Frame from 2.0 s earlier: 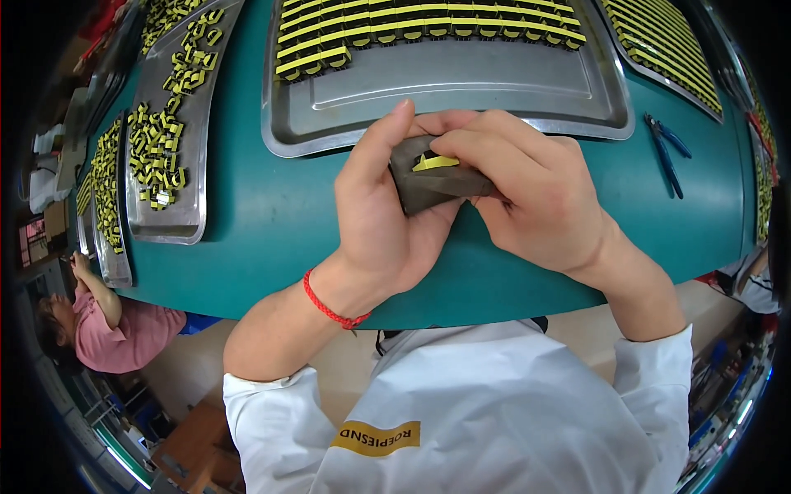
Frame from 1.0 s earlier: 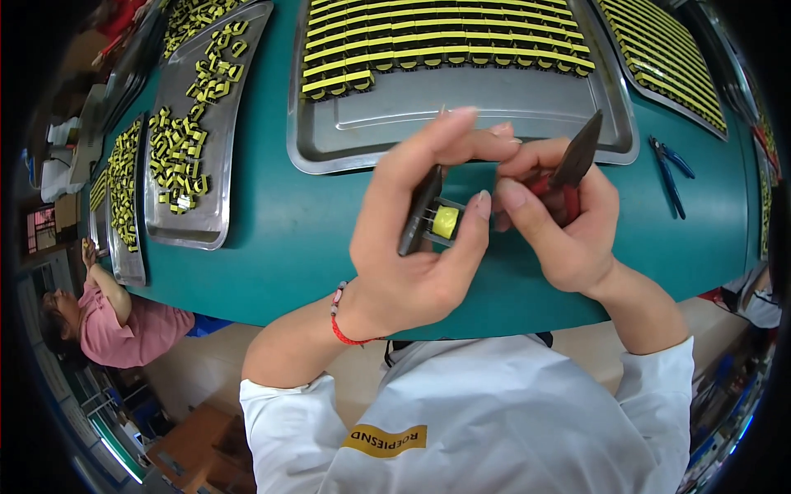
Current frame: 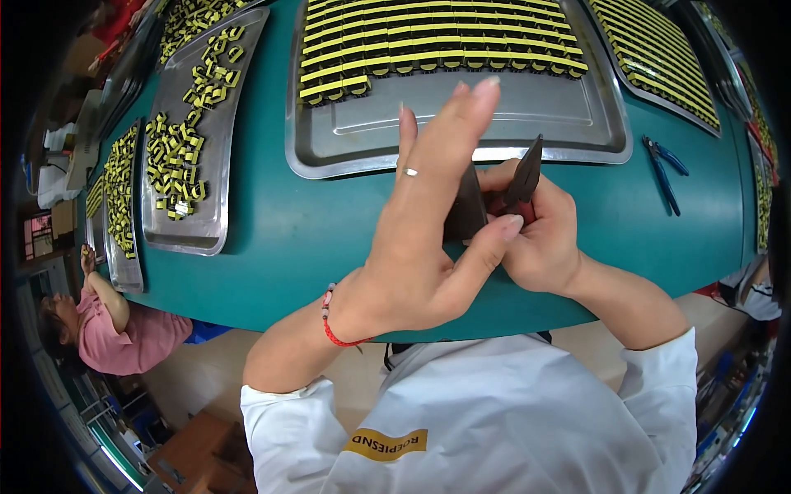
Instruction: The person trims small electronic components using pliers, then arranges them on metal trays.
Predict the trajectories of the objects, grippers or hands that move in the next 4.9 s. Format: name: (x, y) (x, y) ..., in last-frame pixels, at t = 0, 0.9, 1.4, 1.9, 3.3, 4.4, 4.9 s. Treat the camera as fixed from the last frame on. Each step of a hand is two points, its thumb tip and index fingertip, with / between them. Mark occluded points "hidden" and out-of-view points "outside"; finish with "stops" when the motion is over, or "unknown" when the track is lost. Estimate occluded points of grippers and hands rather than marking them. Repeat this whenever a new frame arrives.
red-handled needle-nose pliers: (519, 195) (555, 214) (540, 222) (520, 177) (515, 177) (457, 244) (451, 248)
dark square metal plate: (465, 207) (374, 153) (367, 147) hidden (316, 166) (363, 220) (350, 202)
small yellow-and-black transformer: (466, 216) (498, 199) (506, 204) (459, 194) hidden (378, 82) (378, 82)
small yellow-and-black transformer: hidden hidden hidden hidden (338, 101) (413, 188) (400, 167)
left hand: (496, 217)/(482, 97) (351, 108)/(406, 78) (411, 118)/(427, 107) (211, 129)/(206, 126) (317, 103)/(334, 85) (411, 201)/(419, 155) (411, 181)/(395, 144)
right hand: (475, 219)/(464, 182) (481, 236)/(495, 177) (481, 209)/(518, 181) (473, 184)/(482, 159) (499, 232)/(466, 198) (475, 299)/(444, 288) (480, 302)/(429, 287)

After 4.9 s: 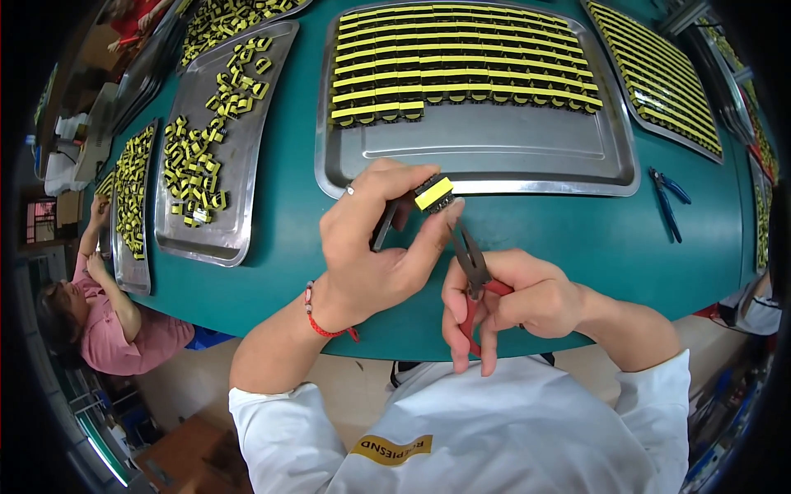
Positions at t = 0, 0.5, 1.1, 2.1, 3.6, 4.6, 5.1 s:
red-handled needle-nose pliers: (476, 272) (477, 263) hidden (505, 249) (526, 220) (503, 233) (503, 244)
dark square metal plate: (384, 225) (391, 227) (407, 223) (425, 229) (418, 216) (439, 231) (417, 244)
small yellow-and-black transformer: (434, 194) (444, 200) (455, 207) (447, 240) (426, 218) hidden hidden
left hand: (442, 208)/(432, 172) (439, 216)/(442, 178) (471, 220)/(455, 196) (357, 211)/(484, 165) (441, 177)/(448, 145) (474, 246)/(457, 136) (443, 221)/(479, 165)
right hand: (500, 322)/(454, 308) (500, 314)/(468, 305) (461, 253)/(484, 207) (450, 264)/(456, 222) (484, 227)/(476, 176) (463, 246)/(451, 211) (449, 255)/(448, 218)

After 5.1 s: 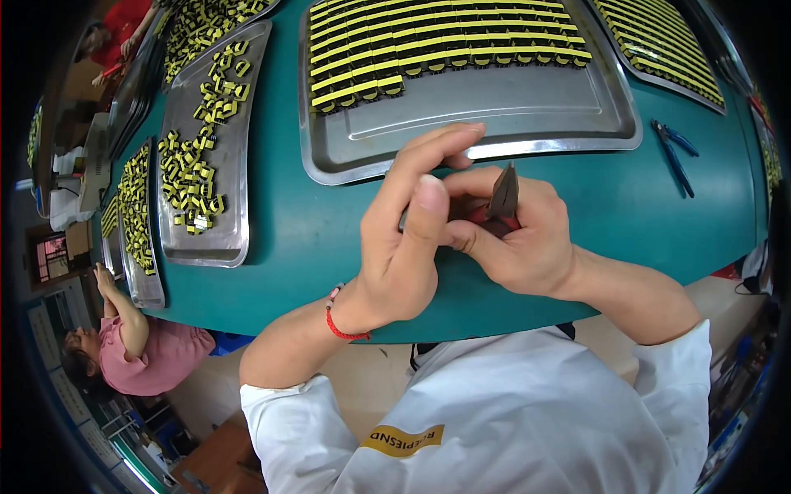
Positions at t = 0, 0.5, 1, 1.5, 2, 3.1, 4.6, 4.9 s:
red-handled needle-nose pliers: (501, 212) (523, 270) (515, 261) (534, 137) (426, 81) (500, 226) (528, 230) (530, 227)
dark square metal plate: (404, 220) (393, 204) (391, 204) hidden hidden (307, 94) (471, 194) (468, 200)
small yellow-and-black transformer: hidden (458, 224) (452, 215) (471, 149) hidden (417, 82) stops
small yellow-and-black transformer: hidden hidden hidden hidden hidden (352, 51) (482, 165) (485, 175)
left hand: (425, 192)/(464, 132) (437, 175)/(457, 182) (432, 171)/(452, 175) (220, 128)/(208, 122) (231, 134)/(221, 131) (342, 59)/(336, 35) (450, 150)/(525, 142) (466, 153)/(531, 161)
right hand: (445, 230)/(439, 191) (448, 252)/(470, 213) (447, 241)/(468, 206) (483, 163)/(484, 129) (430, 93)/(441, 85) (499, 247)/(482, 240) (577, 282)/(525, 289) (565, 284)/(534, 281)

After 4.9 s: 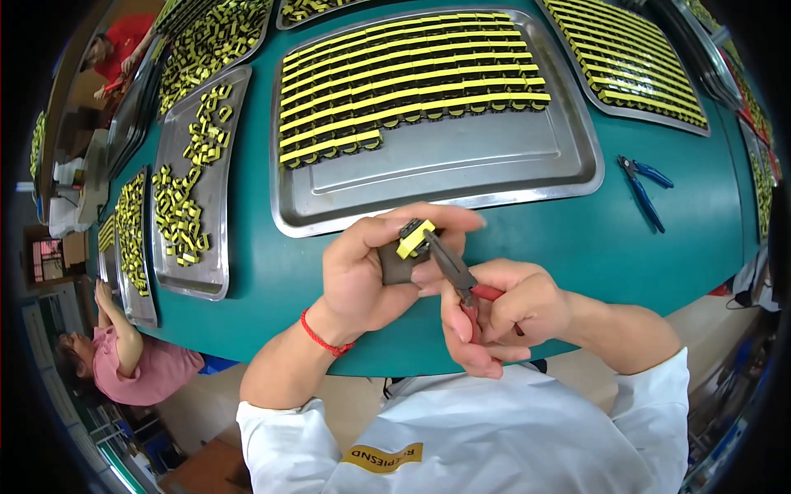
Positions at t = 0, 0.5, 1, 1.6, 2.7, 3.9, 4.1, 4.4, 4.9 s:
red-handled needle-nose pliers: (463, 282) (463, 276) (469, 273) (463, 278) (495, 261) (498, 259) (497, 260) (501, 257) (505, 234)
dark square metal plate: (398, 262) (391, 263) (389, 259) (376, 238) (382, 244) (405, 258) (411, 258) (422, 252) (419, 247)
small yellow-and-black transformer: (415, 238) (427, 226) (426, 222) (410, 208) (419, 215) (439, 257) (437, 260) (442, 258) (434, 239)
left hand: (396, 219)/(463, 221) (422, 235)/(430, 198) (422, 232)/(432, 196) (426, 218)/(416, 189) (432, 226)/(423, 197) (339, 226)/(469, 187) (355, 231)/(473, 193) (377, 234)/(479, 195) (370, 178)/(471, 180)
right hand: (498, 334)/(464, 332) (483, 324)/(450, 316) (501, 327)/(465, 320) (503, 328)/(445, 322) (481, 294)/(465, 281) (446, 280)/(449, 234) (446, 282)/(449, 237) (449, 282)/(451, 238) (464, 261)/(456, 224)

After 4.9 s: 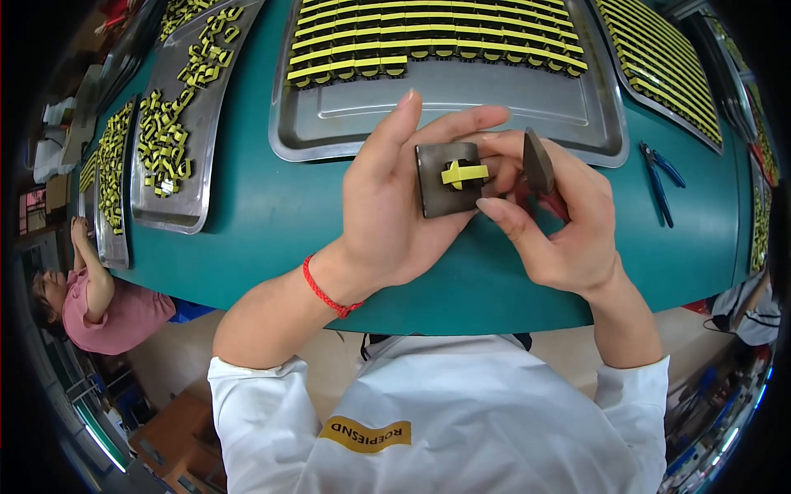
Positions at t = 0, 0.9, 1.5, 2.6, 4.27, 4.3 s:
red-handled needle-nose pliers: (540, 183) (568, 176) (501, 192) (546, 207) (526, 217) (528, 215)
dark square metal plate: (445, 180) (434, 177) (441, 194) (424, 202) (462, 200) (465, 197)
small yellow-and-black transformer: (463, 174) (440, 179) (447, 176) (447, 207) (472, 202) (475, 201)
left hand: (403, 92)/(511, 120) (469, 147)/(468, 103) (435, 109)/(487, 120) (478, 189)/(487, 106) (493, 229)/(514, 90) (494, 228)/(514, 90)
right hand: (489, 207)/(489, 162) (519, 178)/(518, 129) (477, 194)/(460, 156) (485, 236)/(491, 191) (475, 223)/(472, 186) (475, 222)/(471, 185)

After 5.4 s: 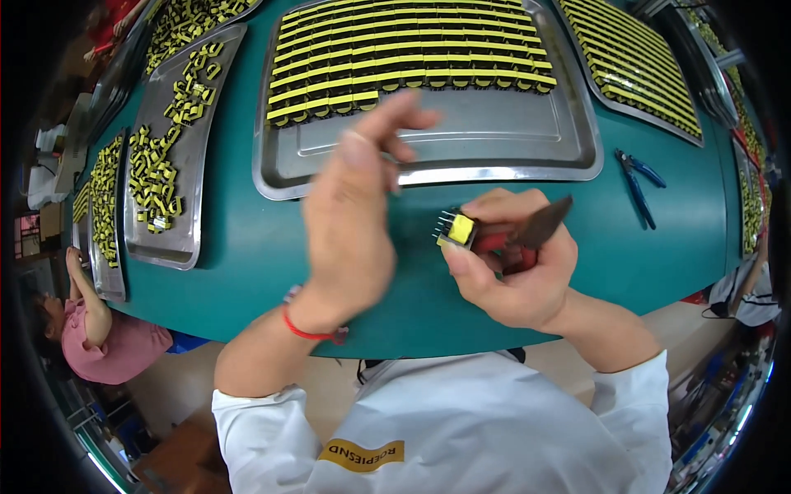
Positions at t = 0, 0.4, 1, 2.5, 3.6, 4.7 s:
red-handled needle-nose pliers: (524, 238) (513, 282) (473, 128) (439, 202) (496, 168) (458, 257)
dark square metal plate: (404, 216) (395, 211) hidden hidden (399, 216) (366, 206)
small yellow-and-black transformer: (457, 230) (466, 226) (417, 131) (388, 95) stops
small yellow-and-black transformer: hidden hidden hidden hidden (456, 198) (412, 169)
left hand: (375, 151)/(427, 119) (450, 199)/(468, 196) (292, 91)/(307, 109) (184, 175)/(177, 164) (461, 222)/(467, 161) (422, 182)/(413, 139)
right hand: (444, 258)/(465, 211) (450, 245)/(483, 222) (433, 151)/(441, 123) (426, 220)/(424, 206) (480, 185)/(447, 186) (494, 316)/(446, 293)

